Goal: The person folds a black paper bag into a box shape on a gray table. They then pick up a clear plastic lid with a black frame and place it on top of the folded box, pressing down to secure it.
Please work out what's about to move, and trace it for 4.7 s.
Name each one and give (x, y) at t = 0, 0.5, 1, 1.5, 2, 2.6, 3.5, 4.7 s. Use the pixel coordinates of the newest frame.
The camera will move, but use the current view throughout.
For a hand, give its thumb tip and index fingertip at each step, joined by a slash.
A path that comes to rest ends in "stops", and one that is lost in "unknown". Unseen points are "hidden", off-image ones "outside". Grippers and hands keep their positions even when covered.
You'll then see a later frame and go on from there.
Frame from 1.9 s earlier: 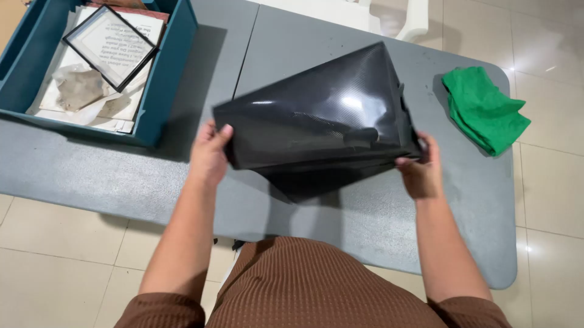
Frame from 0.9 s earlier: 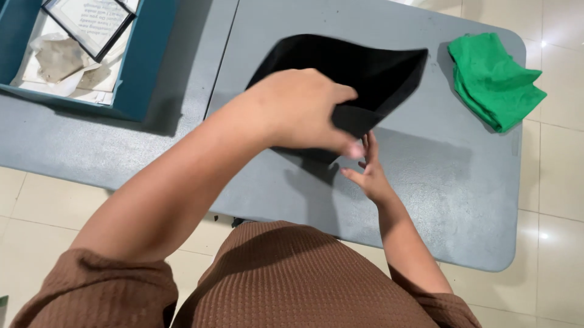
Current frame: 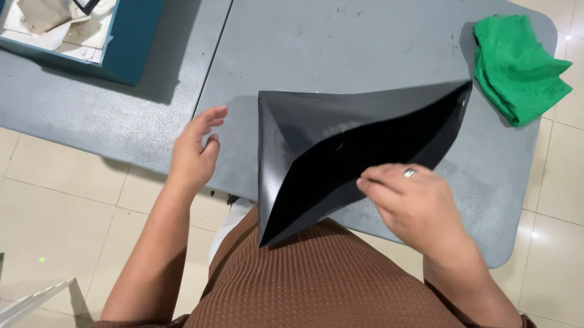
black foldable box body: (347, 150) (319, 109) (314, 109) (317, 125) (327, 132) (374, 136) (327, 89) (331, 67)
left hand: (213, 139)/(222, 110) (235, 88)/(227, 71) (254, 73)/(217, 39) (261, 82)/(243, 50) (260, 84)/(253, 56) (251, 96)/(253, 84) (261, 165)/(256, 84) (305, 76)/(309, 57)
right hand: (370, 191)/(362, 185) (352, 172)/(335, 164) (326, 163)/(327, 136) (324, 153)/(326, 133) (335, 188)/(336, 174) (307, 182)/(314, 179) (283, 97)/(295, 78) (319, 183)/(321, 177)

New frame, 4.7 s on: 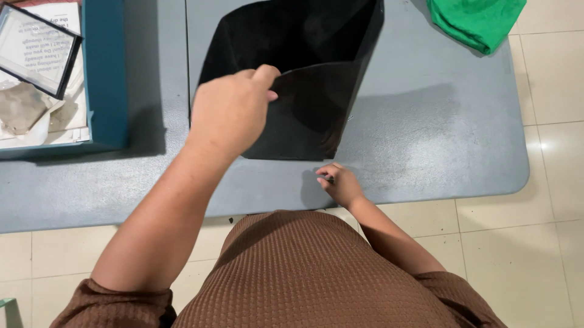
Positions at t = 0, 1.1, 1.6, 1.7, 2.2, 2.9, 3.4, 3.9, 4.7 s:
black foldable box body: (292, 77) (252, 80) (270, 81) (272, 84) (274, 85) (292, 94) (295, 77) (321, 80) (312, 97)
left hand: (273, 91)/(271, 75) (232, 108)/(230, 91) (278, 118)/(276, 106) (278, 120)/(276, 110) (321, 133)/(323, 97) (269, 131)/(274, 96) (275, 152)/(253, 143) (270, 149)/(238, 133) (276, 163)/(260, 140)
right hand: (319, 180)/(319, 174) (324, 158)/(337, 132) (320, 153)/(332, 140) (320, 154)/(330, 143) (314, 162)/(320, 149) (310, 137)/(333, 114) (325, 72)/(329, 27) (397, 106)/(401, 93) (289, 159)/(269, 137)

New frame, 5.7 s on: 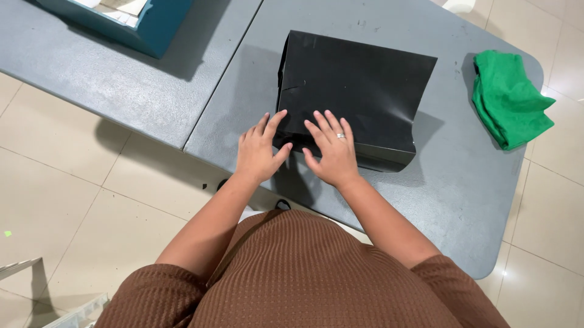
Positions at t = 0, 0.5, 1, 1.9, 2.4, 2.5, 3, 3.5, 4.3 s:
black foldable box body: (354, 98) (350, 103) (344, 109) (339, 110) (343, 113) (340, 111) (341, 108) (339, 116) (340, 127)
left hand: (288, 147)/(282, 112) (290, 132)/(273, 100) (276, 141)/(271, 113) (274, 145)/(230, 91) (291, 127)/(269, 63) (292, 127)/(266, 64) (285, 130)/(262, 72) (284, 139)/(263, 70) (277, 146)/(266, 75)
right hand: (305, 151)/(306, 123) (319, 153)/(319, 135) (394, 136)/(404, 121) (427, 170)/(467, 149) (293, 153)/(300, 114) (290, 141)/(295, 103) (284, 87)/(277, 63) (289, 83)/(291, 62) (291, 93)/(292, 81)

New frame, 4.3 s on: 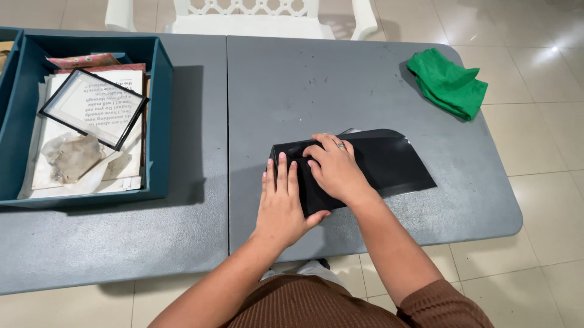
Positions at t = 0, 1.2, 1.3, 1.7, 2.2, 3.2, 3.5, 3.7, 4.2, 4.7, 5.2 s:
black foldable box body: (354, 168) (329, 126) (319, 120) (314, 121) (327, 146) (363, 166) stops
left hand: (327, 215)/(289, 162) (275, 190)/(255, 161) (280, 193)/(257, 164) (321, 198)/(311, 158) (313, 179)/(284, 167) (304, 202)/(276, 166) (183, 185)/(156, 162) (146, 174)/(119, 152) (131, 163)/(102, 139) (128, 165)/(104, 143) (136, 169)/(110, 146)
right hand: (312, 164)/(308, 154) (346, 183)/(342, 129) (323, 204)/(306, 139) (331, 175)/(318, 128) (363, 177)/(379, 171) (353, 214)/(348, 190) (213, 232)/(197, 202) (167, 199)/(157, 171) (150, 155)/(129, 138) (155, 159)/(138, 139) (147, 146)/(143, 144)

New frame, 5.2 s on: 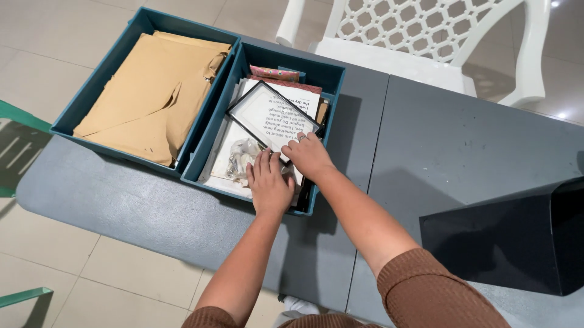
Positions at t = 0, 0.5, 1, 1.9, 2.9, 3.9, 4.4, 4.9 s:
clear plastic lid with black frame: (274, 120) (278, 121) (290, 127) outside outside outside outside outside
left hand: (290, 177)/(277, 153) (292, 179)/(282, 160) (309, 176)/(276, 145) (484, 195)/(467, 163) (537, 206)/(524, 170) (558, 232)/(531, 184) outside/(558, 213) (563, 251)/(537, 215)
right hand: (294, 155)/(290, 152) (298, 152)/(293, 144) (305, 141)/(299, 134) outside outside outside outside outside

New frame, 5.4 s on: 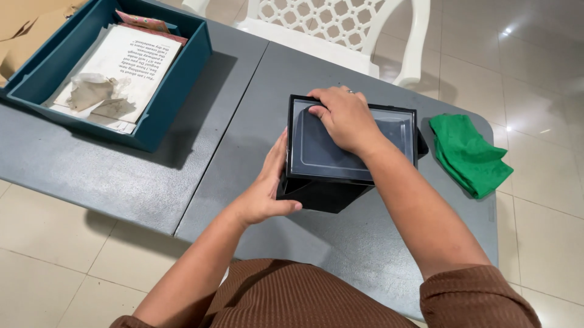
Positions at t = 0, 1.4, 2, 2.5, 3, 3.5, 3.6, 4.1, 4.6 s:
black foldable box body: (336, 173) (334, 155) (331, 156) (331, 158) (329, 150) (331, 150) (330, 149) (329, 145) (334, 146)
clear plastic lid with black frame: (352, 141) (346, 138) (347, 138) (349, 142) (346, 137) (342, 134) (341, 133) (342, 130) (349, 131)
left hand: (298, 202)/(285, 131) (288, 188)/(289, 124) (290, 118)/(312, 93) (307, 115)/(315, 100) (290, 96)/(303, 86) (287, 104)/(302, 95) (282, 106)/(296, 94) (289, 121)/(292, 89) (291, 119)/(293, 92)
right hand: (312, 109)/(310, 98) (312, 101)/(312, 89) (314, 97)/(321, 82) (313, 102)/(319, 91) (310, 100)/(314, 90) (302, 95)/(304, 84) (302, 94)/(306, 84) (305, 95)/(304, 83) (313, 91)/(309, 83)

